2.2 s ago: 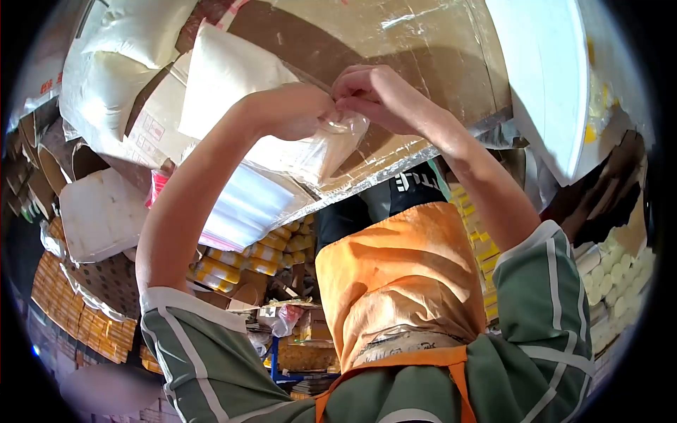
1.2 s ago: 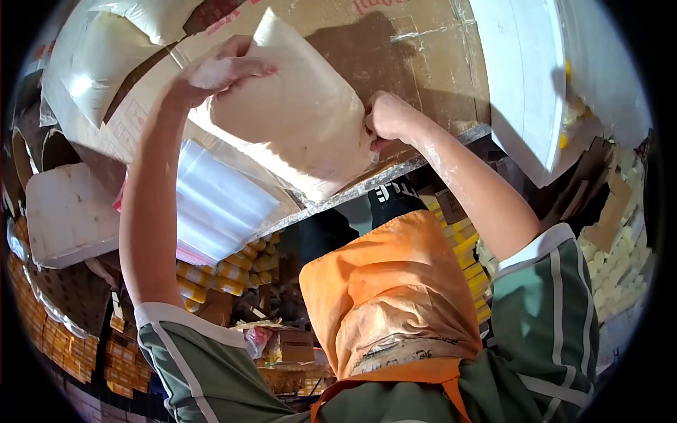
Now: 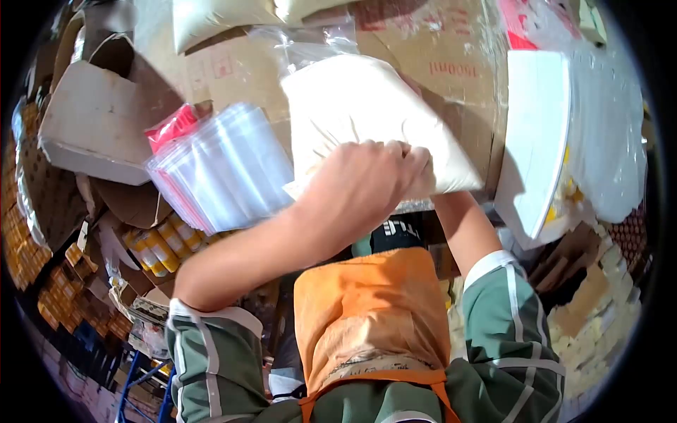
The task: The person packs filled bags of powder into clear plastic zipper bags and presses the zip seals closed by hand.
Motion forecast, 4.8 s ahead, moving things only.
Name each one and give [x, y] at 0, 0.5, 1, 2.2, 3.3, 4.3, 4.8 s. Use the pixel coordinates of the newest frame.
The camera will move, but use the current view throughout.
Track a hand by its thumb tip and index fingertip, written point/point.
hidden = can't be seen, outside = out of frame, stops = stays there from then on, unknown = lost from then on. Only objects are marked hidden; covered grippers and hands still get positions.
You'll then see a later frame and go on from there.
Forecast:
filled bag of cream powder: [365, 114] [346, 114] [344, 127] [351, 130] [339, 72] [365, 151] [387, 230]
clear zipper bag with red seal: [338, 85] [334, 60] [336, 88] [349, 99] [336, 38] [358, 126] [387, 230]
left hand: [387, 178]/[402, 159] [300, 120]/[295, 105] [300, 111]/[305, 97] unknown
right hand: [379, 81]/[375, 69] [398, 77]/[399, 69] [365, 90]/[374, 89] [379, 113]/[376, 99] [368, 71]/[370, 64] [385, 114]/[365, 119] [441, 230]/[438, 237]

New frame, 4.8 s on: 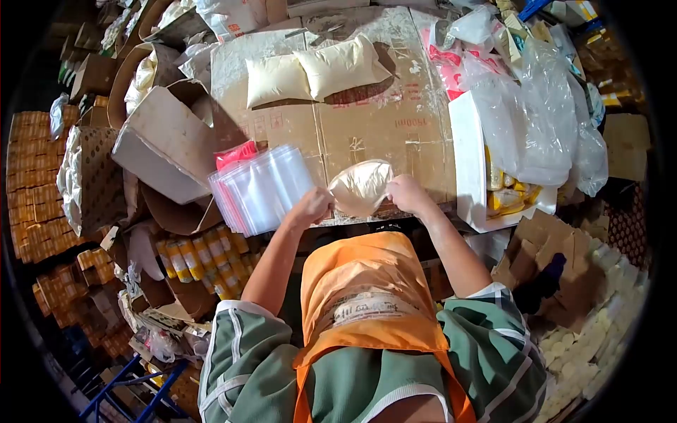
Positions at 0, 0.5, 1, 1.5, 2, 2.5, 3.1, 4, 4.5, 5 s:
filled bag of cream powder: [361, 188] [372, 192] [360, 172] [358, 190] [354, 194] [366, 195] [365, 199] [359, 203] [371, 195] [369, 190]
clear zipper bag with red seal: [361, 188] [372, 194] [360, 178] [360, 192] [358, 197] [365, 200] [365, 203] [365, 203] [373, 193] [371, 190]
left hand: [329, 198]/[329, 209] [339, 199]/[334, 212] [359, 180]/[347, 191] [328, 178]/[332, 172] [321, 207]/[322, 202] [324, 204]/[328, 199] [321, 216]/[322, 211] [325, 209]/[319, 206] [364, 201]/[364, 180] [358, 206]/[366, 191]
right hand: [388, 187]/[390, 196] [396, 195]/[402, 190] [365, 181]/[372, 184] [387, 196]/[393, 193] [393, 207]/[392, 205] [403, 216]/[405, 216] [402, 208]/[403, 206] [404, 208]/[409, 205] [394, 185]/[390, 186] [394, 186]/[390, 184]

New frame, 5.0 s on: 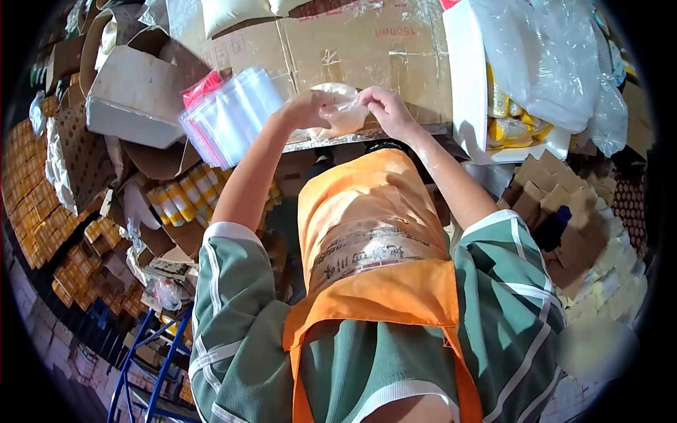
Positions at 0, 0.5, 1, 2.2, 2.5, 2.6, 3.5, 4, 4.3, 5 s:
filled bag of cream powder: [338, 110] [336, 98] [333, 95] [334, 114] [334, 115] [334, 117] [331, 89] [334, 84] [333, 80] [329, 78]
clear zipper bag with red seal: [341, 110] [336, 98] [333, 95] [334, 114] [330, 126] [329, 128] [345, 105] stops
left hand: [327, 129]/[336, 111] [323, 115]/[318, 109] [311, 108]/[311, 96] [325, 131]/[328, 102] [323, 125]/[329, 118] [321, 129]/[327, 124] [356, 103]/[347, 99] [347, 96]/[344, 92] [345, 94]/[341, 92] [345, 90]/[343, 90]
right hand: [367, 104]/[363, 102] [357, 90]/[357, 90] [357, 85]/[359, 84] [361, 123]/[354, 113] [359, 117]/[355, 115] [352, 115]/[349, 116] [354, 98]/[353, 102] [359, 91]/[361, 93] [358, 88]/[361, 90] [353, 88]/[354, 89]

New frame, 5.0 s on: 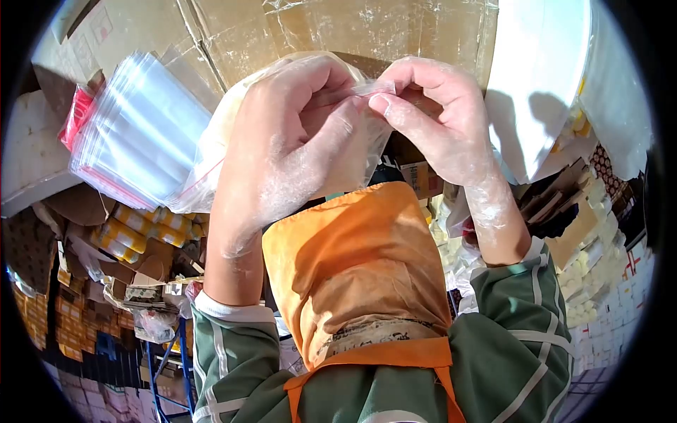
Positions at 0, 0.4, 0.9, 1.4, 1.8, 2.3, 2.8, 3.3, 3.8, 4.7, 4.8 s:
filled bag of cream powder: [296, 66] [283, 64] [298, 99] [306, 68] [319, 62] [321, 62] [311, 64] [266, 90] [251, 134] [228, 88] [204, 73]
clear zipper bag with red seal: [360, 137] [358, 112] [304, 126] [338, 117] [355, 114] [351, 109] [347, 105] [271, 96] [261, 152] [223, 86] [197, 60]
left hand: [353, 108]/[341, 101] [339, 112]/[334, 98] [307, 136]/[267, 117] [317, 139]/[308, 123] [338, 133]/[324, 108] [341, 124]/[329, 101] [338, 119]/[334, 103] [327, 150]/[316, 139] [222, 196]/[215, 190] [130, 127]/[136, 119] [108, 103]/[112, 94]
right hand: [374, 100]/[373, 98] [371, 99]/[373, 95] [373, 92]/[380, 95] [371, 104]/[378, 98] [371, 107]/[376, 97] [363, 105]/[368, 96] [361, 108]/[377, 106] [368, 150]/[389, 139] [392, 193]/[398, 188] outside outside

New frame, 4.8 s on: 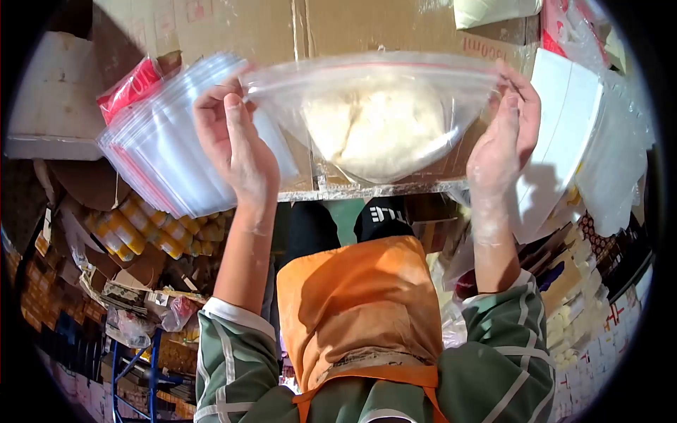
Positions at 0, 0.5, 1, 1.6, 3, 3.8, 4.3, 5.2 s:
filled bag of cream powder: [379, 125] [350, 47] [362, 69] [372, 89] [396, 147] [396, 149] [393, 152] [384, 155]
clear zipper bag with red seal: [376, 111] [349, 41] [361, 62] [369, 81] [394, 143] [396, 146] [392, 149] [382, 152]
left hand: [236, 95]/[237, 86] [401, 73]/[391, 25] [398, 127]/[393, 80] [325, 23]/[289, 21] [380, 86]/[375, 82] [381, 86]/[378, 80] [356, 91]/[349, 87] [345, 92]/[343, 88]
right hand: [512, 93]/[508, 72] [385, 63]/[388, 19] [387, 115]/[407, 75] outside [394, 79]/[397, 77] [398, 81]/[392, 75] [393, 83]/[398, 81] [367, 88]/[369, 84]

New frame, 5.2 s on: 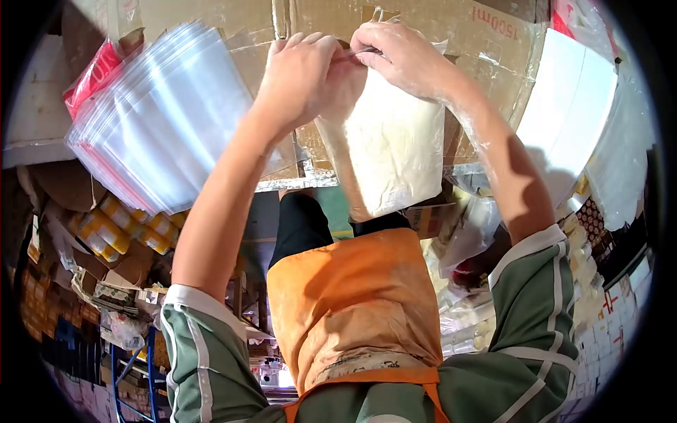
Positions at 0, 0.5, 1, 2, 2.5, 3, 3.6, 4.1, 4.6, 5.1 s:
filled bag of cream powder: [383, 135] [380, 135] [378, 134] [374, 126] [390, 116] [381, 110] [385, 120] [399, 125] hidden hidden
clear zipper bag with red seal: [381, 131] [378, 130] [375, 128] [374, 121] [389, 114] [380, 106] [385, 115] [398, 120] hidden hidden
clear zipper bag with red seal: [164, 118] [164, 118] [164, 118] [164, 118] [164, 118] [164, 118] [164, 118] [164, 118] [164, 118] [174, 129]
left hand: [336, 59]/[332, 55] [313, 69]/[307, 69] [284, 77]/[276, 80] [244, 81]/[252, 78] [391, 142]/[376, 110] [382, 96]/[342, 56] [375, 158]/[348, 127] [400, 144]/[398, 163] unknown
right hand: [362, 54]/[365, 50] [362, 57]/[371, 54] [362, 54]/[368, 53] [434, 38]/[432, 26] [399, 131]/[438, 78] [394, 129]/[394, 87] [413, 125]/[434, 86] [420, 138]/[410, 126] unknown

